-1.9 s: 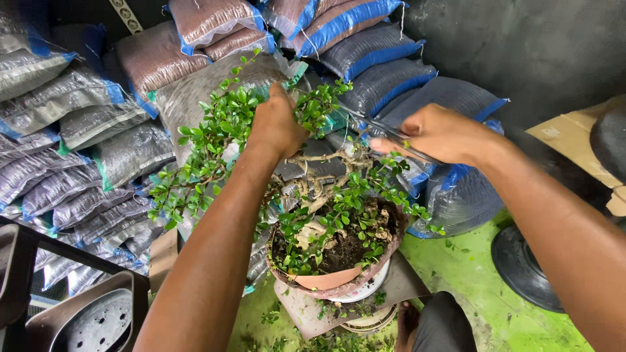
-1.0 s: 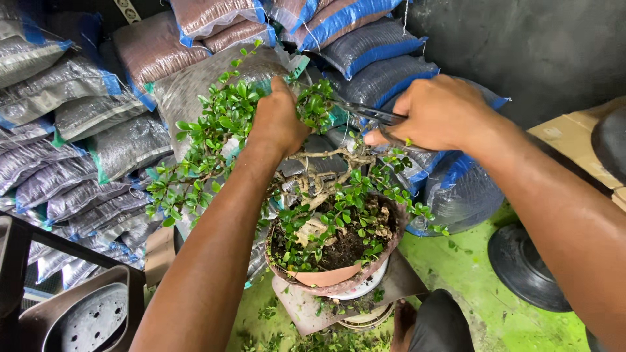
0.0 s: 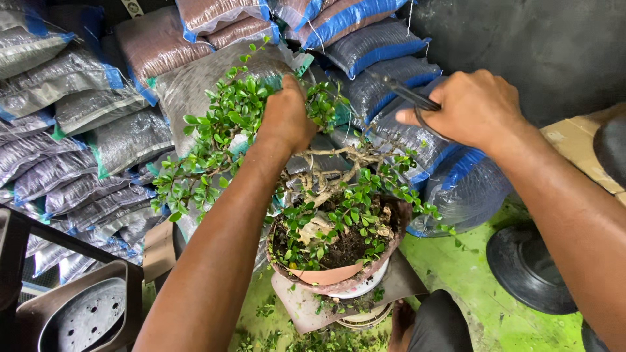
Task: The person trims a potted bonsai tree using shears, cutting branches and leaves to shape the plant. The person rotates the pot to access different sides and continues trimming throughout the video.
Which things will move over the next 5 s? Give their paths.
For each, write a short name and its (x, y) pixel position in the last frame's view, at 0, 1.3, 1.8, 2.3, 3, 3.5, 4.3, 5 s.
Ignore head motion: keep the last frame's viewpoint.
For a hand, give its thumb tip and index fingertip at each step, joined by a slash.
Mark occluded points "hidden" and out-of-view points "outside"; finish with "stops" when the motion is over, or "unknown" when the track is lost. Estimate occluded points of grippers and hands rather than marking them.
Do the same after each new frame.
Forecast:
potted bonsai tree: (319, 196) (319, 196) (319, 196) (320, 197) (334, 198) (319, 201) stops
black bonsai shears: (413, 98) (446, 250) (430, 297) (431, 320) (441, 323) (439, 320) (474, 305) (390, 212)
left hand: (303, 130)/(289, 85) (329, 67)/(319, 55) (312, 286)/(301, 276) (346, 294)/(337, 262) (261, 275)/(288, 240) (342, 253)/(349, 239) (356, 173)/(349, 166) (359, 180)/(352, 175)
right hand: (394, 116)/(433, 125) (428, 231)/(427, 247) (419, 303)/(421, 319) (421, 325)/(442, 348) (430, 329)/outside (429, 326)/outside (469, 328)/(453, 338) (375, 211)/(387, 241)

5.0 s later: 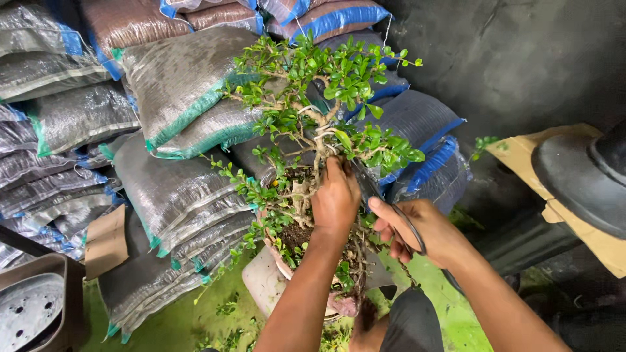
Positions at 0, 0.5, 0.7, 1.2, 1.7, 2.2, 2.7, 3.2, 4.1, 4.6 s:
black bonsai shears: (383, 203) (379, 199) (391, 210) (420, 217) (413, 196) (406, 184) (418, 208) (418, 201) (452, 237) (446, 240)
left hand: (350, 174)/(343, 168) (354, 179)/(347, 169) (355, 182)/(347, 170) (363, 174)/(360, 171) (316, 258)/(317, 253) (278, 351)/(274, 350) (282, 350)/outside (278, 348)/(279, 351) (366, 171)/(365, 164) (374, 172)/(374, 168)
right hand: (372, 201)/(377, 230) (367, 196)/(380, 228) (386, 221)/(397, 246) (402, 227)/(425, 247) (391, 212)/(442, 229) (391, 189)/(433, 200) (396, 223)/(449, 239) (395, 215)/(446, 230) (436, 259)/(485, 275) (426, 255)/(467, 268)

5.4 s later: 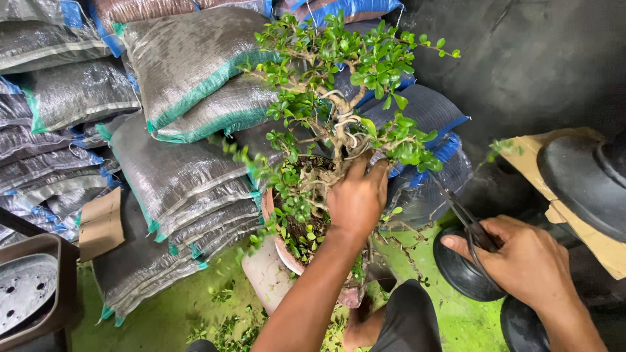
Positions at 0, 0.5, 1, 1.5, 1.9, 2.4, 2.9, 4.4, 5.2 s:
black bonsai shears: (467, 220) (445, 222) (441, 215) (454, 218) (464, 217) (463, 217) (479, 242) (466, 190) (452, 181)
left hand: (390, 171)/(387, 161) (388, 175)/(385, 174) (387, 176)/(385, 174) (382, 190)/(376, 192) (380, 156)/(385, 152) (378, 155)/(384, 153) (387, 165)/(381, 158) (387, 170)/(375, 162) (387, 171)/(375, 163)
right hand: (447, 240)/(497, 259) (426, 232)/(470, 244) (432, 220)/(430, 245) (437, 225)/(466, 252) (447, 231)/(464, 250) (441, 227)/(469, 240) (469, 260)/(475, 271) (448, 205)/(486, 216) (432, 182)/(435, 210)

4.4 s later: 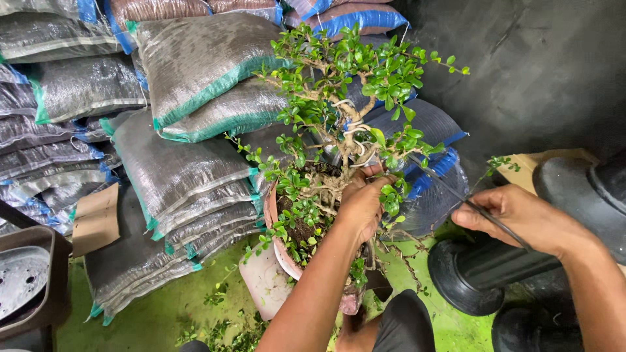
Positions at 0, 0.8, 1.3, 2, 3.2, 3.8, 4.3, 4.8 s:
black bonsai shears: (469, 202) (457, 193) (444, 209) (436, 218) (431, 212) (457, 203) (463, 187) (457, 151)
right hand: (452, 215)/(488, 228) (438, 192)/(439, 221) (440, 187)/(426, 230) (439, 193)/(418, 231) (423, 193)/(418, 226) (441, 209)/(450, 220) (444, 192)/(459, 205) (441, 164)/(490, 176)

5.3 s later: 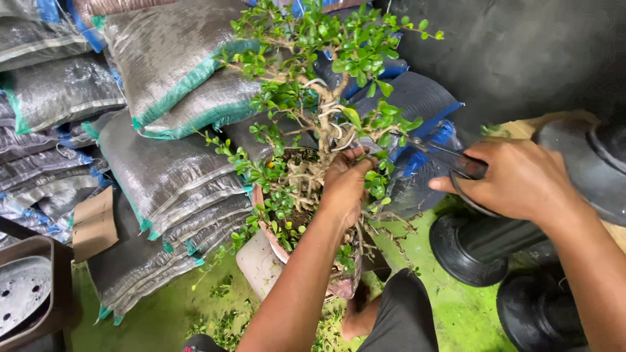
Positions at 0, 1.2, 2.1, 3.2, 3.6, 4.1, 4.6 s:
black bonsai shears: (462, 162) (482, 167) (466, 158) (451, 175) (467, 161) (457, 146) (465, 130)
left hand: (373, 163)/(366, 153) (377, 160)/(364, 153) (367, 152)/(358, 142) (298, 280)/(286, 266) (312, 288)/(301, 263) (317, 292)/(305, 263) (311, 281)/(303, 256)
right hand: (435, 181)/(483, 183) (463, 190)/(510, 192) (444, 183)/(514, 170) (425, 189)/(480, 196) (446, 176)/(517, 173) (421, 174)/(493, 173) (440, 142)/(509, 157)

